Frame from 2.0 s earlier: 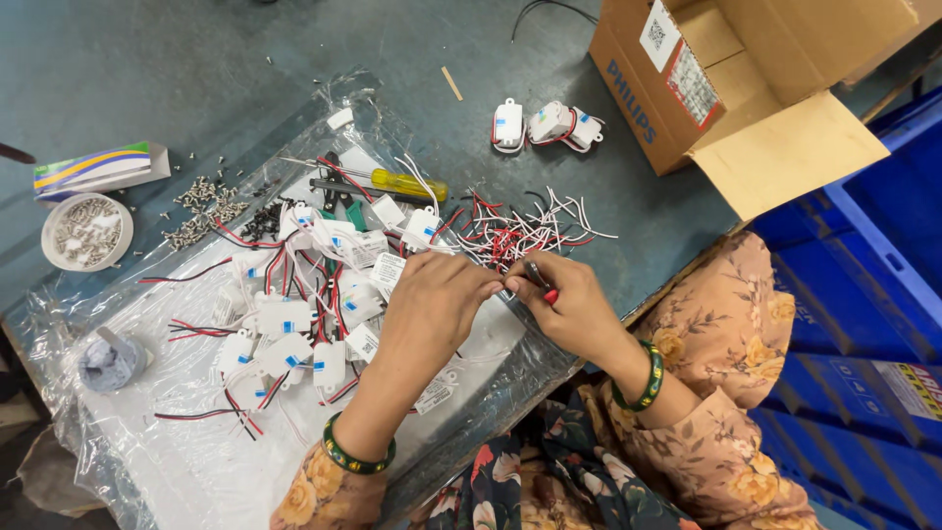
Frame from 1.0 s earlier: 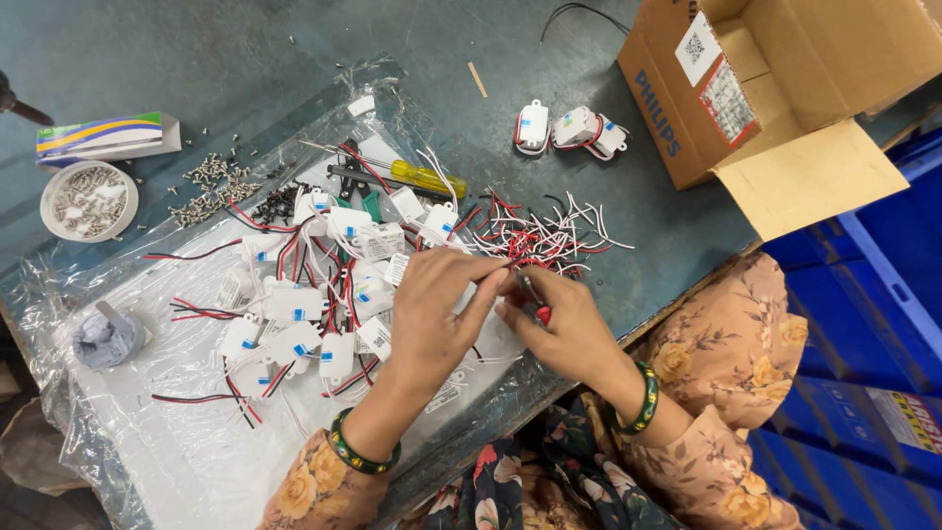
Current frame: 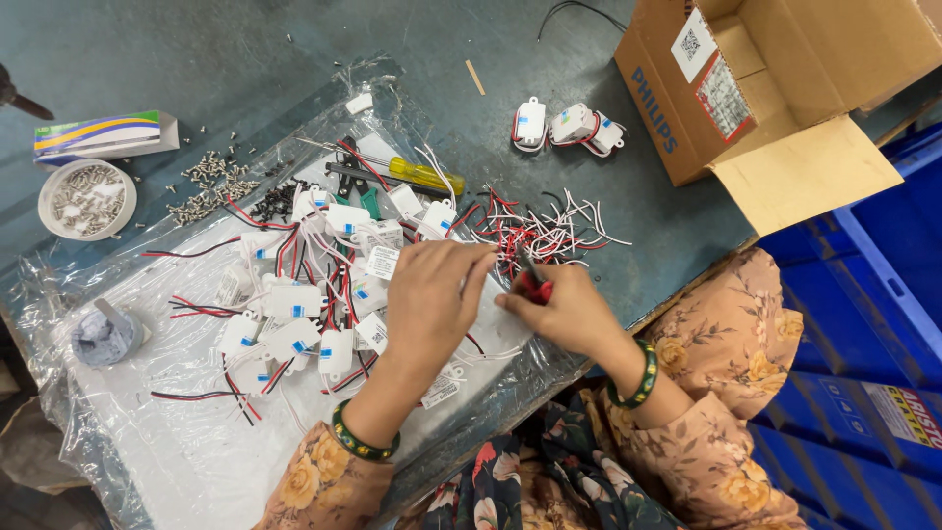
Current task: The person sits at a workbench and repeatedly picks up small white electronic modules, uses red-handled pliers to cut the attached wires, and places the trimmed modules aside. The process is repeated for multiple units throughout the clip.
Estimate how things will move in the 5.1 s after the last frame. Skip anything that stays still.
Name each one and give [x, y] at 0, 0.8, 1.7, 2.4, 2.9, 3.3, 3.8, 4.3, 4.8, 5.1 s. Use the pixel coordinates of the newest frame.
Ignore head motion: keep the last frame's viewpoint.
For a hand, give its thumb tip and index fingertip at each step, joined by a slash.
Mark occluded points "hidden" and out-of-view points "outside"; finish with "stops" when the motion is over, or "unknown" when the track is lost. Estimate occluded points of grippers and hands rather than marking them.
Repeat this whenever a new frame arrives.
red-handled cutting pliers: [536, 281] [634, 261] [616, 295] [725, 259] [601, 327] [586, 301] [633, 281] [648, 270] [580, 295] [577, 299]
white wired electronic module: [530, 124] [551, 119] [546, 289] [552, 251] [497, 332] [514, 363] [513, 374] [518, 368] [514, 350] [515, 353]
left hand: [490, 259]/[486, 252] [561, 145]/[558, 93] [539, 287]/[544, 269] [404, 229]/[415, 234] [471, 250]/[483, 252] [539, 297]/[538, 295] [548, 305]/[549, 301] [538, 299]/[550, 305] [531, 287]/[542, 275] [536, 291]/[546, 279]
right hand: [502, 302]/[523, 303] [594, 266]/[595, 267] [569, 281]/[580, 269] [683, 244]/[714, 245] [565, 347]/[564, 343] [565, 300]/[565, 280] [584, 287]/[582, 274] [601, 264]/[599, 259] [555, 302]/[555, 275] [550, 303]/[552, 277]

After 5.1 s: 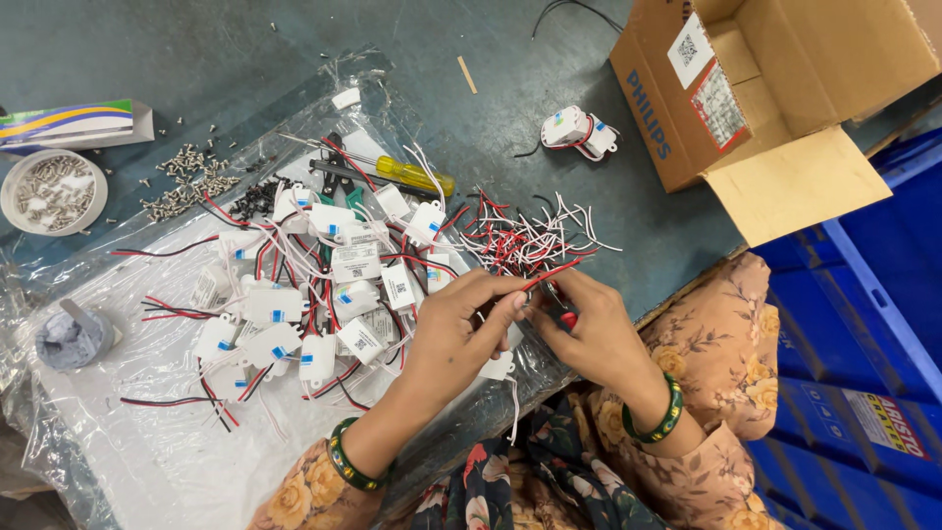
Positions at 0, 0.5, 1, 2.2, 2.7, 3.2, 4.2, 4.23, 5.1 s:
red-handled cutting pliers: [561, 308] [560, 309] [548, 298] [553, 298] [560, 360] [519, 308] [518, 305] [517, 305] [642, 278]
white wired electronic module: [496, 364] [496, 372] [492, 364] hidden [442, 300] hidden hidden hidden hidden
left hand: [519, 301]/[529, 288] [521, 304]/[536, 290] [505, 289]/[516, 278] [503, 307]/[523, 282] [482, 278]/[480, 265] [493, 288]/[489, 279] [488, 292]/[489, 285] [488, 292]/[489, 285] [463, 390]/[456, 340]
right hand: [534, 311]/[535, 284] [532, 315]/[540, 297] [521, 303]/[541, 307] [524, 308]/[527, 310] [531, 375]/[523, 379] [488, 327]/[496, 309] [487, 315]/[495, 306] [487, 315]/[496, 306] [615, 284]/[603, 285]

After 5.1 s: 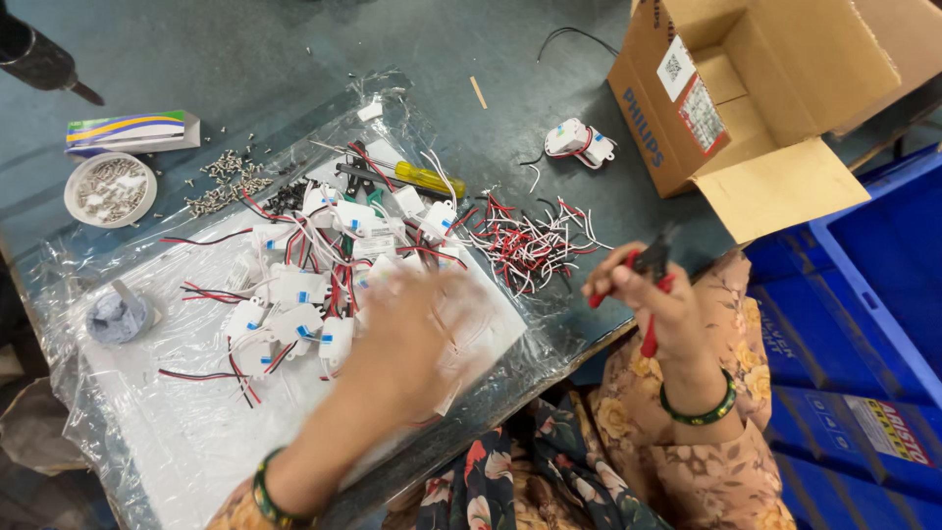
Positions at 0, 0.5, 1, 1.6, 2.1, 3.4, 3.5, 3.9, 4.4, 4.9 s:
red-handled cutting pliers: [648, 269] [691, 281] [681, 273] [659, 290] [712, 275] [682, 291] [703, 289] [704, 290] [624, 291] [600, 291]
white wired electronic module: [567, 138] [567, 138] [595, 126] [587, 297] [582, 284] hidden hidden hidden [548, 336] [535, 327]
left hand: [476, 365]/[471, 316] [459, 352]/[457, 334] [597, 128]/[614, 114] [607, 316]/[627, 274] [575, 301]/[569, 265] [631, 303]/[632, 274] [639, 301]/[638, 270] [644, 297]/[641, 290] [578, 273]/[585, 269] [570, 279]/[576, 266]
right hand: [622, 274]/[611, 276] [676, 262]/[661, 258] [659, 259]/[650, 252] [609, 296]/[614, 282] [678, 273]/[687, 263] [657, 277]/[672, 277] [658, 275]/[673, 278] [655, 281]/[674, 279] [589, 309]/[584, 290] [569, 314]/[572, 291]

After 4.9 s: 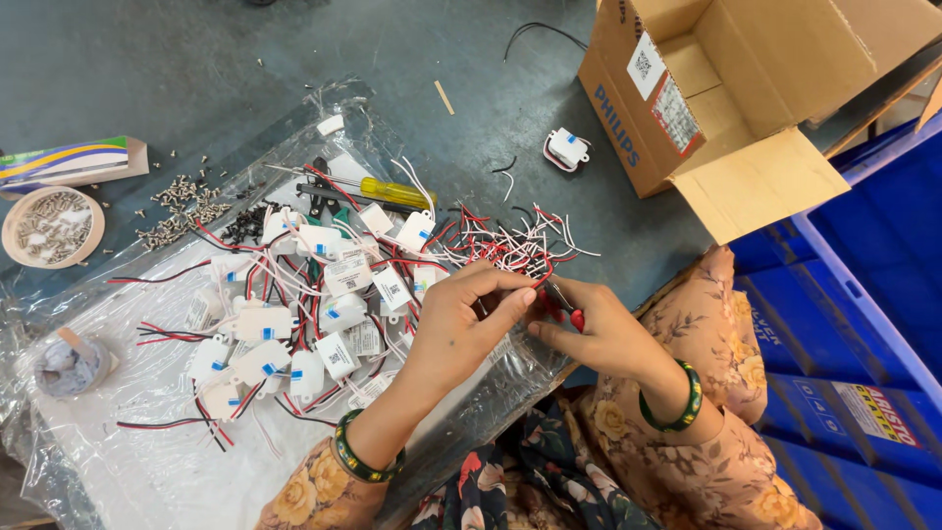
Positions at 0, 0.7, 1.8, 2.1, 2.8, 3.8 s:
red-handled cutting pliers: [562, 303] [561, 284] [564, 289] [556, 287] [553, 295] [528, 298]
white wired electronic module: [500, 348] [484, 337] [411, 290] [418, 307] [437, 354] hidden
left hand: [527, 298]/[533, 283] [492, 258]/[500, 254] [367, 232]/[357, 217] [497, 289]/[496, 285] [489, 269]/[498, 269] [502, 280]/[499, 276]
right hand: [533, 330]/[535, 305] [524, 309]/[545, 308] [529, 299]/[526, 302] [520, 292]/[514, 295] [520, 308]/[520, 297] [503, 315]/[523, 311]

